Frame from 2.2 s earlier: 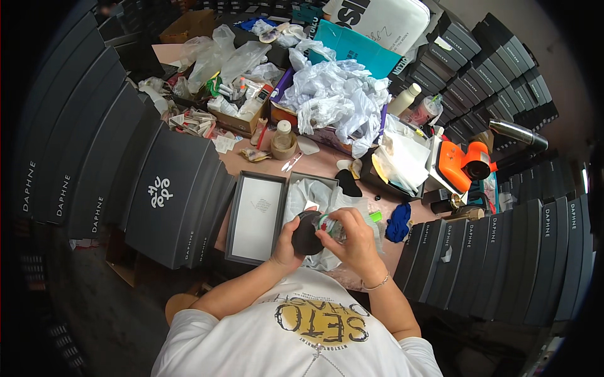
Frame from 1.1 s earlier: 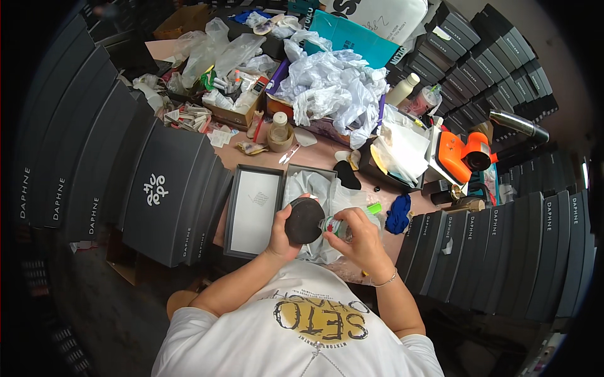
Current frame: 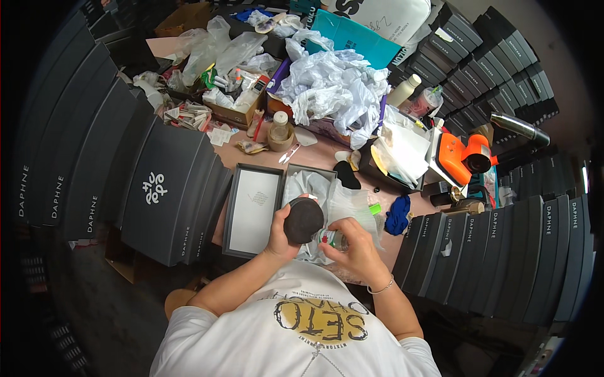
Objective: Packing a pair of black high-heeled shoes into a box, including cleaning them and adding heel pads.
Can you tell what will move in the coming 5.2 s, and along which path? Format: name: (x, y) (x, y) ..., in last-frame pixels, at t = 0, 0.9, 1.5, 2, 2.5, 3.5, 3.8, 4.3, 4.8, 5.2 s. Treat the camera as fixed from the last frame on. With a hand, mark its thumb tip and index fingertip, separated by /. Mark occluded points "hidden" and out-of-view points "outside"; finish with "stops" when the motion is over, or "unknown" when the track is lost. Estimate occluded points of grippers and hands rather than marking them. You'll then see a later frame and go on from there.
round black sponge: (303, 221) (306, 227) (303, 224) (301, 223) (301, 226) (305, 227) (301, 223) (300, 221) (311, 185) (314, 161)
small clear bottle with green label: (330, 238) (335, 219) (316, 236) (329, 224) (319, 236) (330, 215) (325, 223) (327, 224) (334, 198) (362, 192)
left hand: (286, 204)/(308, 197) (292, 210)/(314, 203) (287, 206)/(312, 202) (285, 204)/(310, 200) (286, 206)/(311, 202) (291, 206)/(314, 203) (288, 204)/(310, 200) (287, 202)/(309, 199) (300, 161)/(319, 168) (310, 142)/(313, 146)
right hand: (323, 246)/(333, 228) (324, 226)/(337, 210) (312, 244)/(320, 226) (318, 235)/(328, 218) (313, 243)/(320, 224) (318, 230)/(328, 213) (317, 240)/(323, 221) (319, 233)/(326, 215) (346, 195)/(339, 193) (374, 189)/(363, 185)

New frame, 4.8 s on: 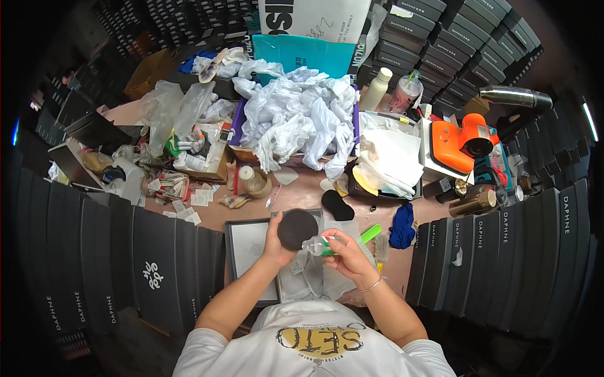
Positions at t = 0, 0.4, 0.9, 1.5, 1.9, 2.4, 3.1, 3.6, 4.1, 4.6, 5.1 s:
round black sponge: (297, 230) (302, 193) (304, 187) stops
small clear bottle with green label: (318, 246) (351, 225) (321, 245) (311, 263) (316, 257) (318, 258) (328, 272) (305, 259) (284, 261) (296, 264) (301, 269)
black peanut-shaped sponge: hidden hidden hidden hidden hidden hidden (353, 267) (358, 260) (363, 216) (370, 221) (365, 214)
yellow heel pad: (364, 182) (364, 182) (364, 182) (364, 182) (364, 182) (360, 179) (375, 210) stops
translucent white wrapping paper: (340, 275) (340, 275) (340, 275) (340, 275) (340, 275) (340, 275) (340, 275) (340, 275) (340, 275) (342, 267) (338, 258)
left hand: (278, 211)/(300, 212) (293, 176)/(297, 177) (328, 255)/(326, 226) (322, 271)/(315, 250) (328, 265)/(320, 244) (329, 266)/(320, 246) (343, 280)/(341, 253) (321, 267)/(310, 249) (300, 267)/(286, 249) (307, 271)/(297, 253) (313, 276)/(303, 259)
right hand: (329, 241)/(323, 238) (364, 217)/(351, 217) (331, 230)/(316, 232) (405, 203)/(402, 200) (386, 187)/(386, 185) (379, 188)/(377, 179) (352, 277)/(353, 255) (359, 257)/(362, 250) (360, 218)/(368, 204) (325, 267)/(325, 261) (360, 224)/(365, 207)

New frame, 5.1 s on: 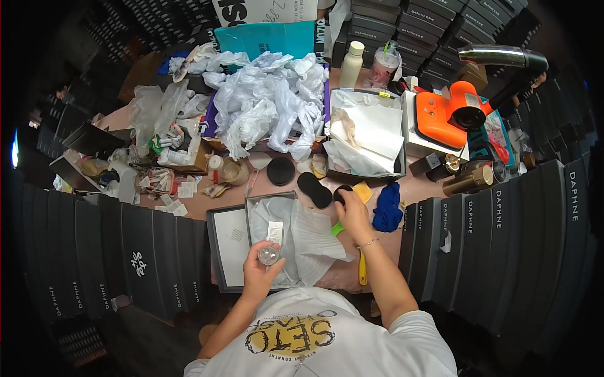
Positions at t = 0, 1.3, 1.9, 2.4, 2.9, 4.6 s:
small clear bottle with green label: (269, 254) (282, 245) (283, 247) (284, 269) (270, 269) (272, 271)
black peanut-shaped sponge: (343, 196) (338, 229) stops
small black bottle cap: hidden hidden (325, 218) (274, 280) (260, 273) hidden
left hand: (282, 262)/(271, 244) (294, 253)/(285, 235) (297, 256)/(288, 237) (297, 281)/(290, 252) (282, 280)/(271, 253) (287, 280)/(288, 262)
right hand: (338, 206)/(343, 189) (357, 189)/(362, 192) (327, 225)/(326, 212) (286, 281)/(281, 270) (270, 274)/(274, 262) (274, 282)/(288, 268)

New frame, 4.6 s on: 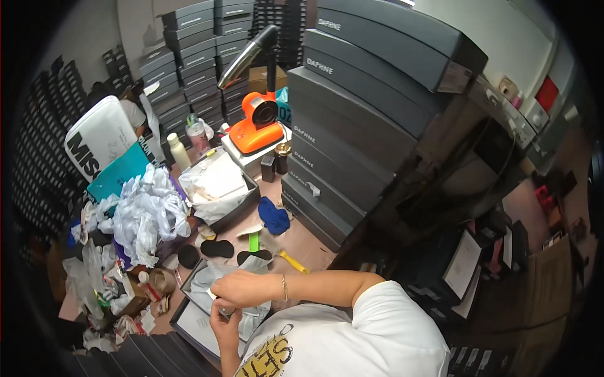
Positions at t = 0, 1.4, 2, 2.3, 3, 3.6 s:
small clear bottle with green label: (226, 312) (202, 325) (121, 283) hidden hidden hidden
translucent white wrapping paper: (253, 270) (253, 270) hidden hidden (254, 282) (235, 290)
left hand: (241, 310)/(229, 297) (214, 321)/(193, 313) (208, 336)/(191, 334) (211, 344)/(200, 341) (236, 310)/(214, 293) (246, 334)/(240, 334)
right hand: (219, 307)/(223, 294) (197, 322)/(193, 313) (126, 290)/(124, 285) (140, 295)/(141, 290) (276, 296)/(278, 289) (253, 309)/(237, 296)

